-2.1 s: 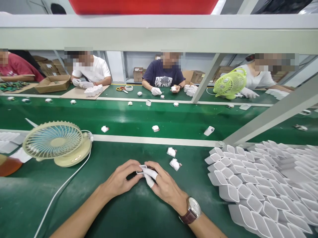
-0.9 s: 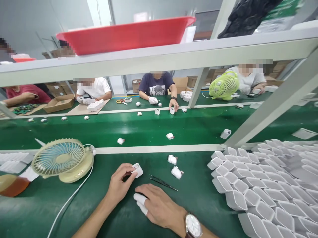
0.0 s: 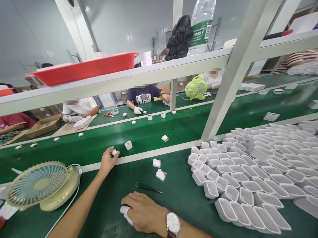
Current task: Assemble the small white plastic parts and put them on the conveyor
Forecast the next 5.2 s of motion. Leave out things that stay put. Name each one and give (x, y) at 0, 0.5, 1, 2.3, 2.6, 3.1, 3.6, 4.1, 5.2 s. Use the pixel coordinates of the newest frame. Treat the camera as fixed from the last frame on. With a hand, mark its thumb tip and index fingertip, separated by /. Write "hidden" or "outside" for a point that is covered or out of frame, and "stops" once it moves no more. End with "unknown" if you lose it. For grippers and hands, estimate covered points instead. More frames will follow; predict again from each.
white plastic shell: (211, 189) (211, 189) (189, 179) (121, 181) (122, 181) (123, 183) (124, 185) stops
small white insert with circuit board: (115, 153) (160, 174) (151, 173) (151, 173) (150, 174) (142, 181) (140, 184) stops
left hand: (120, 152)/(117, 146) (171, 177)/(174, 168) (187, 179)/(186, 183) (123, 187)/(119, 169) (124, 187)/(119, 168) (123, 186)/(124, 173) (124, 188)/(124, 173) (125, 189)/(125, 173) (127, 194)/(127, 175)
right hand: (127, 216)/(125, 211) (127, 216)/(125, 213) (128, 218)/(128, 213) (149, 174)/(142, 166) (148, 176)/(139, 169) (136, 184)/(127, 175) (134, 188)/(124, 177) (135, 189)/(126, 178) (132, 192)/(125, 175)

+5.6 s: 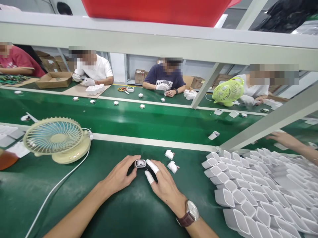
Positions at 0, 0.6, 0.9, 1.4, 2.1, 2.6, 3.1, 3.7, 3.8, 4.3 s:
white plastic shell: (140, 163) (140, 162) (141, 165) (133, 157) (132, 152) (128, 154) (130, 156) (138, 163) (139, 163) (139, 166)
black tweezers: (155, 172) (155, 172) (155, 172) (155, 172) (155, 172) (150, 176) (173, 175) (172, 183) (172, 184) (165, 181)
left hand: (135, 167)/(142, 157) (138, 168)/(141, 164) (139, 168)/(144, 167) (132, 152)/(133, 149) (133, 157)/(130, 145) (131, 157)/(129, 143) (134, 159)/(132, 148) (143, 167)/(139, 156) (144, 168)/(139, 157) (146, 172)/(138, 160)
right hand: (149, 171)/(146, 158) (151, 170)/(146, 161) (150, 170)/(145, 161) (152, 169)/(150, 161) (158, 168)/(152, 165) (159, 171)/(148, 163) (156, 166)/(152, 157) (152, 175)/(148, 168) stops

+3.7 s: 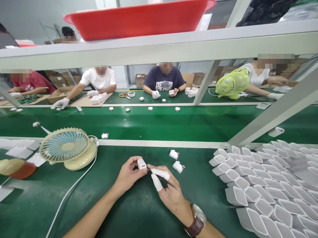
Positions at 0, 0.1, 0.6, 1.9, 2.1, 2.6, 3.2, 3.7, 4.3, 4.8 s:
white plastic shell: (142, 165) (142, 165) (143, 168) (141, 167) (142, 167) (142, 168) (142, 167) (139, 167) (137, 159) (139, 160)
black tweezers: (163, 178) (164, 179) (160, 179) (160, 184) (160, 184) (159, 184) (160, 180) (157, 179) hidden hidden
left hand: (146, 169)/(143, 158) (147, 169)/(142, 159) (150, 173)/(142, 162) (148, 170)/(141, 161) (148, 170)/(142, 161) (148, 171)/(141, 162) (147, 168)/(142, 163) (141, 168)/(143, 162) (135, 155)/(137, 156) (138, 156)/(137, 154)
right hand: (155, 176)/(150, 169) (155, 175)/(150, 169) (154, 175)/(150, 170) (155, 180)/(147, 171) (154, 179)/(147, 170) (155, 181)/(147, 172) (156, 176)/(150, 169) (163, 176)/(149, 165) (162, 176)/(148, 169) (156, 178)/(144, 172)

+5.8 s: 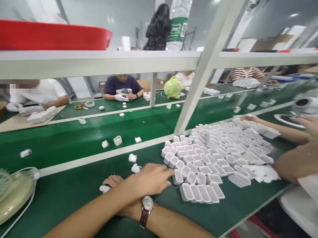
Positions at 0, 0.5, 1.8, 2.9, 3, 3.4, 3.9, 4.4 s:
white plastic shell: (178, 177) (137, 158) (91, 180) (91, 181) (92, 181) (93, 184) (91, 185) (90, 186)
small white insert with circuit board: (105, 143) (105, 143) (107, 163) (102, 166) (98, 170) (81, 186) (77, 190) (74, 192)
left hand: (160, 175)/(164, 169) (134, 166)/(136, 167) (88, 187)/(84, 172) (88, 187)/(85, 173) (88, 187)/(86, 174) (89, 190)/(85, 172) (87, 191)/(80, 174) (87, 191)/(81, 175)
right hand: (102, 198)/(99, 189) (106, 196)/(98, 193) (117, 161)/(105, 158) (106, 165)/(101, 160) (105, 169)/(100, 162) (98, 184)/(87, 177) (97, 187)/(83, 181) (96, 189)/(79, 181)

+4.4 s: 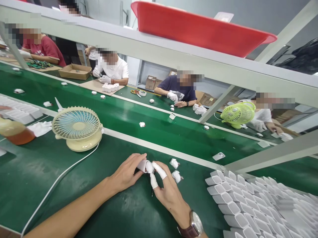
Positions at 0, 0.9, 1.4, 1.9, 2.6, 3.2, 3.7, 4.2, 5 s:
white plastic shell: (143, 165) (147, 167) (151, 169) (161, 177) (158, 169) (153, 162) (154, 165) (158, 163) (174, 138)
left hand: (142, 169)/(147, 154) (141, 172)/(149, 159) (144, 170)/(146, 170) (147, 162)/(146, 165) (151, 168)/(145, 158) (144, 166)/(145, 154) (142, 168)/(146, 161) (142, 162)/(145, 161) (163, 137)/(157, 136)

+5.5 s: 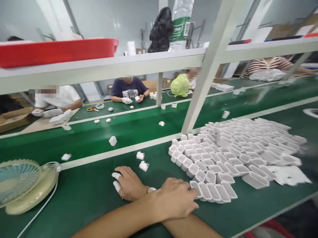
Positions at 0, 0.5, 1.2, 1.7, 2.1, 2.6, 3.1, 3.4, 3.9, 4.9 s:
white plastic shell: (195, 189) (138, 159) (103, 171) (104, 171) (105, 172) (105, 172) (106, 175) (106, 176) (107, 177) (106, 173)
small white insert with circuit board: (144, 166) (144, 166) (134, 173) (126, 179) (127, 176) (125, 177) (115, 172) (112, 174) (110, 176) (107, 173)
left hand: (197, 205)/(191, 196) (140, 167)/(139, 169) (102, 175)/(102, 167) (104, 176)/(100, 162) (104, 175)/(101, 163) (104, 175)/(102, 164) (104, 179)/(104, 167) (104, 179)/(100, 164) (105, 180)/(100, 164) (104, 180)/(105, 170)

